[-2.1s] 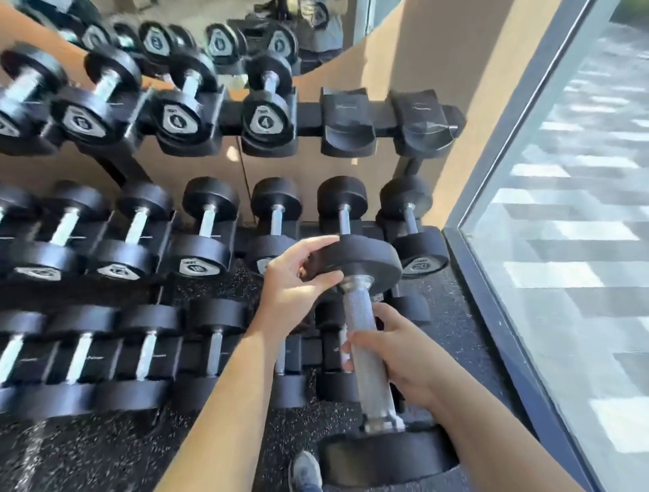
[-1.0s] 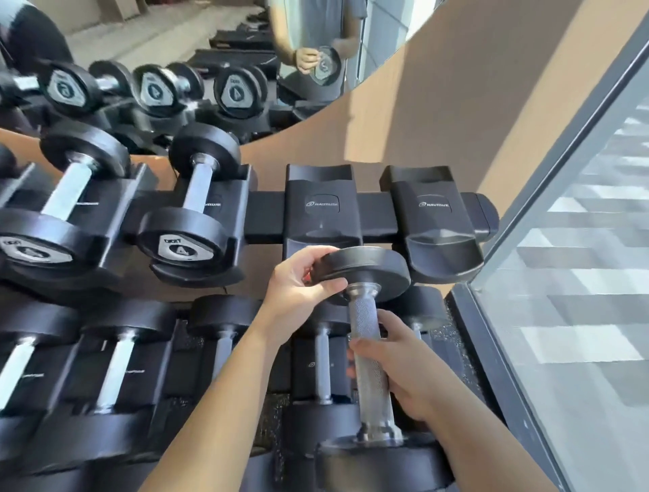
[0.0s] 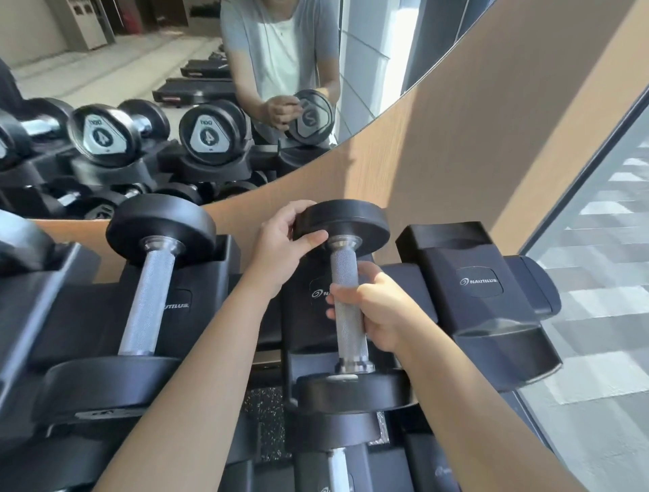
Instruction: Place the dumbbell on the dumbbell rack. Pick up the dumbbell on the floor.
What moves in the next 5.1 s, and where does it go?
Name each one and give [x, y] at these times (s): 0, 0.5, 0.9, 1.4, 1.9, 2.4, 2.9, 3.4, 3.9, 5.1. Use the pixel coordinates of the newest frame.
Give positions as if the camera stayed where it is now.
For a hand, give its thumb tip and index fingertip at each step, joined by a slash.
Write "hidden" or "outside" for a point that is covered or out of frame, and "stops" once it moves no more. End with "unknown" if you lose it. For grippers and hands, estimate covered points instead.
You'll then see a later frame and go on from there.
small black dumbbell with chrome handle: [348, 304] [341, 284] [347, 301] [354, 324] [360, 323] [360, 320] [354, 324] [346, 341] [367, 365] hidden
left hand: [323, 233]/[324, 206] [315, 232]/[309, 198] [326, 322]/[330, 291] [326, 361]/[327, 327] [341, 353]/[334, 316] [325, 359]/[331, 327] [348, 356]/[347, 318] [316, 394]/[307, 345] outside unknown
right hand: [325, 289]/[338, 267] [323, 277]/[327, 265] [348, 303]/[350, 286] [360, 358]/[360, 329] [376, 359]/[372, 324] [381, 354]/[357, 318] [380, 358]/[385, 330] [389, 403]/[398, 344] outside unknown

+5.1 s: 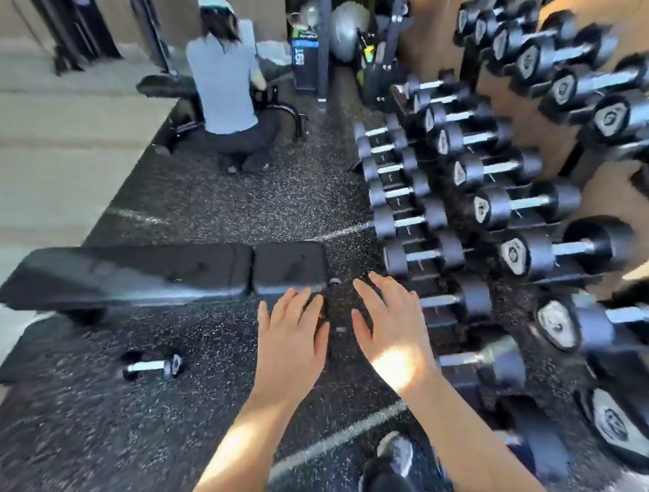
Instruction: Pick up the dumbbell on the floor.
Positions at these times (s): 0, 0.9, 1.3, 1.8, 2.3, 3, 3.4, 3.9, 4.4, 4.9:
small black dumbbell with chrome handle: [150, 365] [150, 365] [150, 365] [150, 365] [149, 370] [151, 372] [148, 375] [133, 363] [104, 324] [112, 277]
left hand: [322, 326]/[318, 302] [11, 302]/[4, 302] [72, 352]/[66, 349] [116, 370]/[107, 367] [122, 368]/[115, 361] [124, 375]/[117, 368] [121, 371]/[115, 365] [100, 355]/[86, 347] [61, 303]/[45, 296] [69, 240]/[52, 232]
right hand: [357, 309]/[358, 289] [79, 280]/[69, 264] [97, 324]/[93, 315] [128, 360]/[129, 356] [134, 371]/[127, 365] [144, 377]/[132, 371] [139, 380]/[133, 372] [119, 368]/[115, 362] [85, 329]/[77, 319] [89, 277]/[83, 263]

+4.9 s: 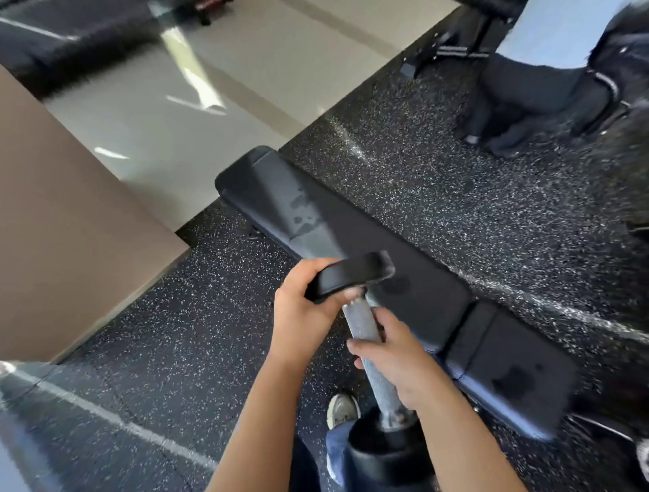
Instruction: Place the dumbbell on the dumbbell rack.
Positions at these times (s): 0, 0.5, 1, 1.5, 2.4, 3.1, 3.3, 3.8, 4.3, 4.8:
small black dumbbell with chrome handle: [371, 360] [480, 450] outside hidden hidden hidden hidden hidden hidden hidden
left hand: [365, 290]/[351, 264] [557, 360]/[564, 299] unknown
right hand: [344, 340]/[350, 315] [441, 407]/[467, 384] outside unknown

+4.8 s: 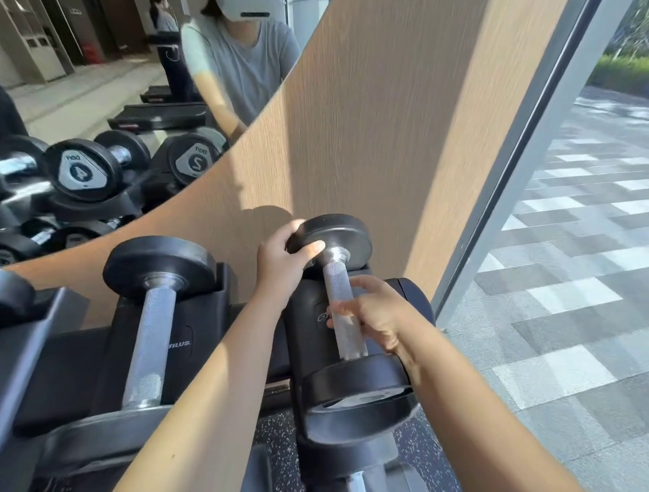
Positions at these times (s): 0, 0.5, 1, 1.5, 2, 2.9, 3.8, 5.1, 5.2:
left hand: [320, 243]/[312, 220] [337, 305]/[333, 270] [350, 388]/[358, 355] [345, 380]/[343, 346] [316, 393]/[317, 362] [332, 400]/[328, 365] [337, 400]/[341, 355] outside/[307, 477] outside
right hand: [329, 309]/[333, 285] [355, 311]/[352, 290] [383, 392]/[381, 356] [395, 402]/[380, 357] [350, 380]/[344, 341] [351, 390]/[342, 348] [381, 391]/[380, 351] outside/[386, 459] outside

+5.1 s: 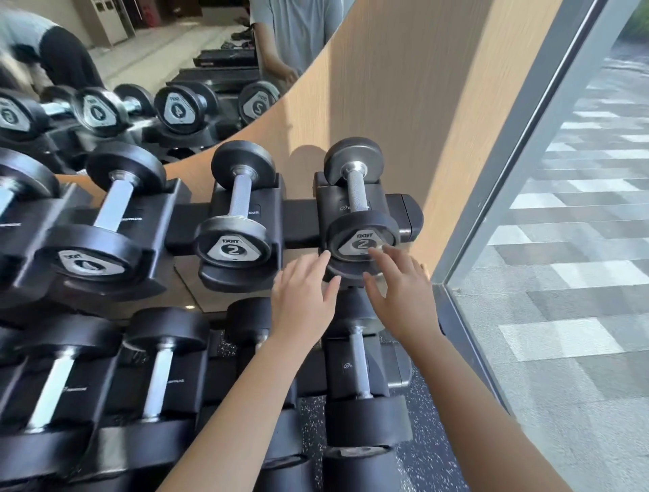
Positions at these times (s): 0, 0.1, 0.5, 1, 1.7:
left hand: [335, 276]/[326, 252] [324, 294]/[315, 272] [247, 407]/[245, 375] outside unknown
right hand: [366, 274]/[369, 256] [356, 289]/[360, 270] [304, 390]/[311, 357] outside unknown

